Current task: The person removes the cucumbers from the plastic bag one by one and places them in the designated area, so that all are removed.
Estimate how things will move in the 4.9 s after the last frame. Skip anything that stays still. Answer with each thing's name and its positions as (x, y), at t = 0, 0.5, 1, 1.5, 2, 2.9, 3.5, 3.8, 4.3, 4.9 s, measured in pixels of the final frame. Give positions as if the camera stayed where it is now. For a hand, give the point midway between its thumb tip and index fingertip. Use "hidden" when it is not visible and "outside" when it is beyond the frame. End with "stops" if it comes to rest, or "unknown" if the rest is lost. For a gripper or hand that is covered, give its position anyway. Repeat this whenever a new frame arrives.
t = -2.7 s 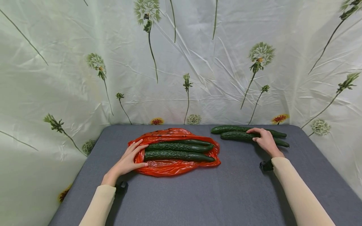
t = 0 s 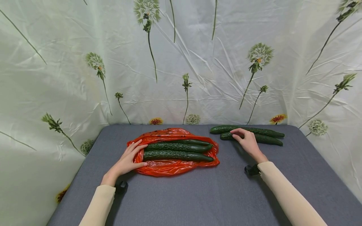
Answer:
right hand: (231, 134) (221, 135) (212, 137) (202, 141) (195, 142) (180, 148) (172, 152) (169, 153) stops

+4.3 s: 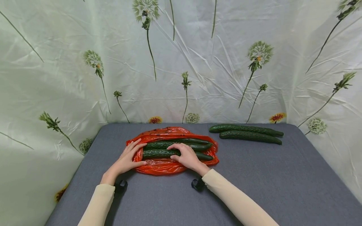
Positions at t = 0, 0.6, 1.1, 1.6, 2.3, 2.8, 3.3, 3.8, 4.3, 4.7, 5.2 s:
long dark green cucumber: (177, 154) (177, 154) (177, 154) (177, 154) (177, 153) (176, 152) (173, 152) (175, 151) (179, 150) (182, 149) (186, 148)
right hand: (166, 154) (168, 154) (169, 154) (169, 153) (168, 152) (166, 150) (163, 151) (166, 150) (171, 149) (177, 148) unknown

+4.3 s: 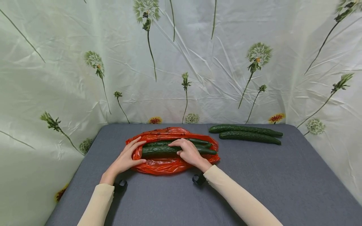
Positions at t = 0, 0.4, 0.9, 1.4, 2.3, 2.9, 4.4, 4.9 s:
long dark green cucumber: (179, 150) (182, 149) (186, 148) (190, 147) (197, 145) (203, 144) (219, 139) (225, 138)

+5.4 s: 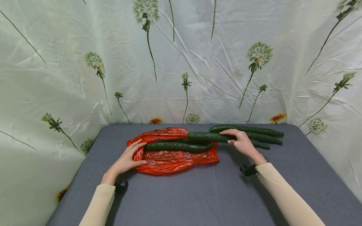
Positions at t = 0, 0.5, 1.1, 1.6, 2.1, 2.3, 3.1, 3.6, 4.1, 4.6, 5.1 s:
long dark green cucumber: (229, 139) (234, 139) (241, 139) (247, 140) (253, 142) (254, 143) (257, 144) stops
right hand: (224, 138) (229, 138) (236, 138) (242, 139) (248, 141) (249, 142) (254, 143) (256, 143) (255, 143) (254, 143) (251, 142)

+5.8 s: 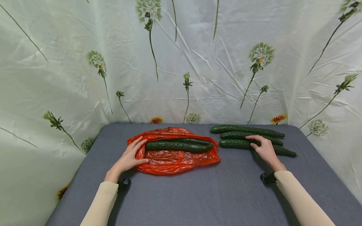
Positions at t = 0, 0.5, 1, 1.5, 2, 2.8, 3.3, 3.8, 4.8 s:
right hand: (248, 141) (240, 140) (230, 140) (222, 141) (216, 141) (207, 142) (197, 143) (191, 144) (176, 146)

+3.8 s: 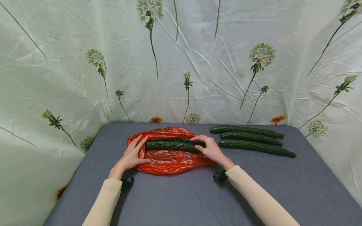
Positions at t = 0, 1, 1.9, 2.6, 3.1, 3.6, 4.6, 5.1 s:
dark green cucumber: (179, 146) (179, 146) (179, 145) (179, 146) (179, 147) (178, 148) (182, 147) (186, 146)
right hand: (191, 144) (176, 146) (171, 146) (172, 148) (171, 148) (171, 148) (177, 147) (182, 147)

